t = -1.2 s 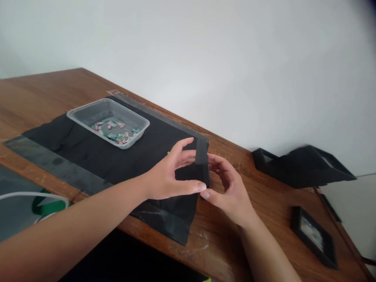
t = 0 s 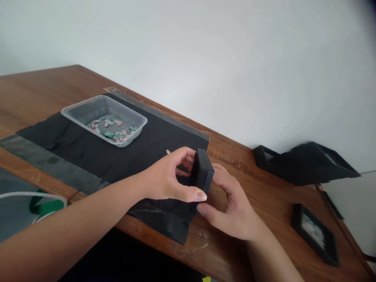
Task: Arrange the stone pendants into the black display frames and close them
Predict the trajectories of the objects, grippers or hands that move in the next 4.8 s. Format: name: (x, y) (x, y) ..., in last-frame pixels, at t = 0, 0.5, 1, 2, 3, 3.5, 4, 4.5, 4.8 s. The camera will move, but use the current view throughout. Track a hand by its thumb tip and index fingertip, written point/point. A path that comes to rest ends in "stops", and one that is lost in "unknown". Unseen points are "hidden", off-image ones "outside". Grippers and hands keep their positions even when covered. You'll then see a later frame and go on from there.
black hinged display frame: (202, 174) (205, 185) (206, 185) (197, 183) (204, 215) (216, 175) (225, 178) (210, 188) (202, 185)
left hand: (206, 199)/(203, 163) (204, 211)/(211, 184) (200, 214)/(213, 184) (194, 213)/(193, 143) (196, 212)/(218, 167) (198, 168)/(201, 150) (206, 192)/(208, 177) (199, 175)/(200, 174) (199, 174)/(200, 158)
right hand: (197, 202)/(204, 192) (196, 211)/(209, 226) (194, 214)/(208, 228) (195, 211)/(204, 221) (201, 240)/(223, 248) (208, 205)/(202, 211) (213, 191)/(206, 183) (242, 216)/(257, 197) (209, 205)/(216, 213)

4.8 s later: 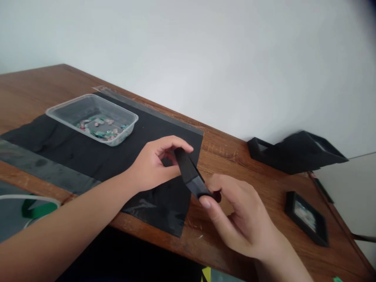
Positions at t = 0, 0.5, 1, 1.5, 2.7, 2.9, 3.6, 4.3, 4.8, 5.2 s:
black hinged display frame: (194, 177) (195, 171) (185, 173) (190, 175) (186, 169) (186, 167) (203, 173) (206, 173) (203, 176) (203, 175)
left hand: (191, 167)/(191, 151) (191, 185)/(203, 150) (186, 190)/(203, 160) (188, 188)/(205, 160) (188, 187)/(203, 155) (190, 190)/(203, 150) (188, 186)/(196, 167) (192, 203)/(198, 185) (198, 216)/(206, 178) (194, 196)/(204, 178)
right hand: (200, 196)/(208, 203) (198, 183)/(200, 194) (193, 188)/(198, 199) (197, 190)/(196, 179) (196, 191)/(189, 168) (196, 193)/(190, 168) (226, 167)/(225, 151) (234, 145)/(236, 149) (233, 145)/(232, 155) (245, 146)/(237, 151)

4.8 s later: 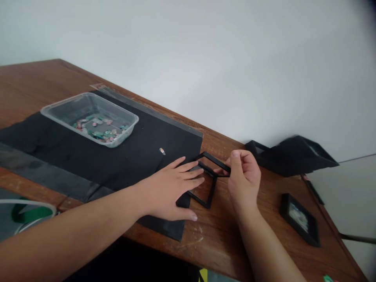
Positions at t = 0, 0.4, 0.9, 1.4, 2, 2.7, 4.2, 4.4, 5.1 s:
black hinged display frame: (204, 179) (204, 179) (201, 174) (194, 168) (187, 168) (194, 167) stops
pale pink and gold pendant: (162, 151) (162, 151) (162, 151) (163, 151) (163, 150) (185, 152) (196, 177) (197, 176) (196, 172)
left hand: (197, 219)/(206, 180) (194, 198)/(203, 180) (189, 190)/(191, 159) (183, 167)/(189, 138) (162, 150)/(163, 147) (184, 153)/(181, 154) (195, 186)/(198, 179) (198, 179)/(198, 179) (197, 171)/(193, 174)
right hand: (234, 149)/(232, 159) (246, 151)/(237, 155) (209, 166)/(217, 154) (208, 159)/(206, 158) (198, 169)/(210, 148) (222, 166)/(230, 154) (199, 181)/(197, 179) (199, 180)/(197, 179) (196, 179)/(198, 178)

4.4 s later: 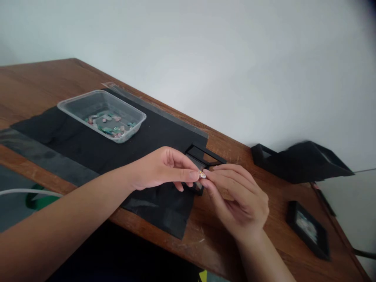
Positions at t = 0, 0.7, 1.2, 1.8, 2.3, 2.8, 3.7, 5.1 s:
pale pink and gold pendant: (202, 175) (201, 171) (201, 168) (196, 174) (197, 173) (197, 173) (196, 173) (185, 170)
left hand: (203, 178)/(203, 178) (202, 170)/(198, 173) (202, 168)/(197, 169) (203, 170)/(192, 176) (201, 169)/(192, 175) (202, 169)/(193, 176) (202, 170)/(193, 175) (187, 166)/(183, 170)
right hand: (204, 179)/(202, 178) (201, 179)/(203, 178) (200, 177)/(204, 177) (195, 183)/(208, 174) (199, 180)/(207, 175) (198, 181)/(204, 177) (200, 181)/(203, 180) (210, 187)/(216, 169)

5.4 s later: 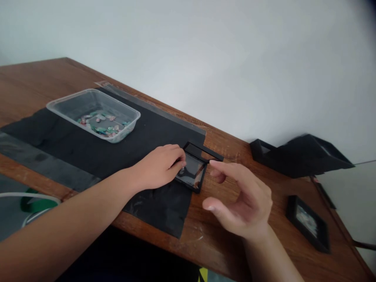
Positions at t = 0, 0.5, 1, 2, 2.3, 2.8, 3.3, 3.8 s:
pale pink and gold pendant: (183, 169) (183, 169) (186, 160) (187, 162) (186, 162) (184, 158) stops
left hand: (184, 162)/(182, 166) (184, 163)/(182, 166) (187, 158)/(183, 161) (187, 163)/(191, 159) (186, 164)/(189, 159) (184, 159)/(185, 156) stops
right hand: (198, 199)/(210, 166) (194, 205)/(207, 168) (213, 170)/(217, 155) (214, 170)/(217, 155) (218, 171)/(220, 160) (224, 170)/(224, 166) (225, 169)/(224, 165) (223, 169)/(223, 163)

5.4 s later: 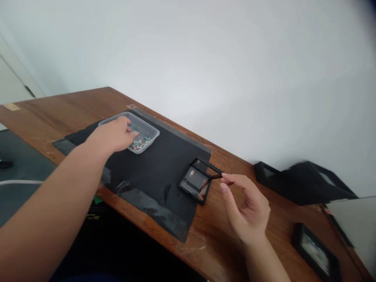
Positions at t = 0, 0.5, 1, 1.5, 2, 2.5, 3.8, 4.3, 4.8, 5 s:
small pale stone pendant: hidden hidden hidden (189, 168) (199, 199) (200, 196) (193, 181) (196, 182) hidden hidden
right hand: (223, 187)/(222, 178) (223, 187)/(222, 181) (223, 187)/(223, 182) (223, 190)/(222, 185) (200, 212)/(204, 199) (199, 201)/(198, 201) (194, 181)/(193, 189) (199, 184)/(201, 185) stops

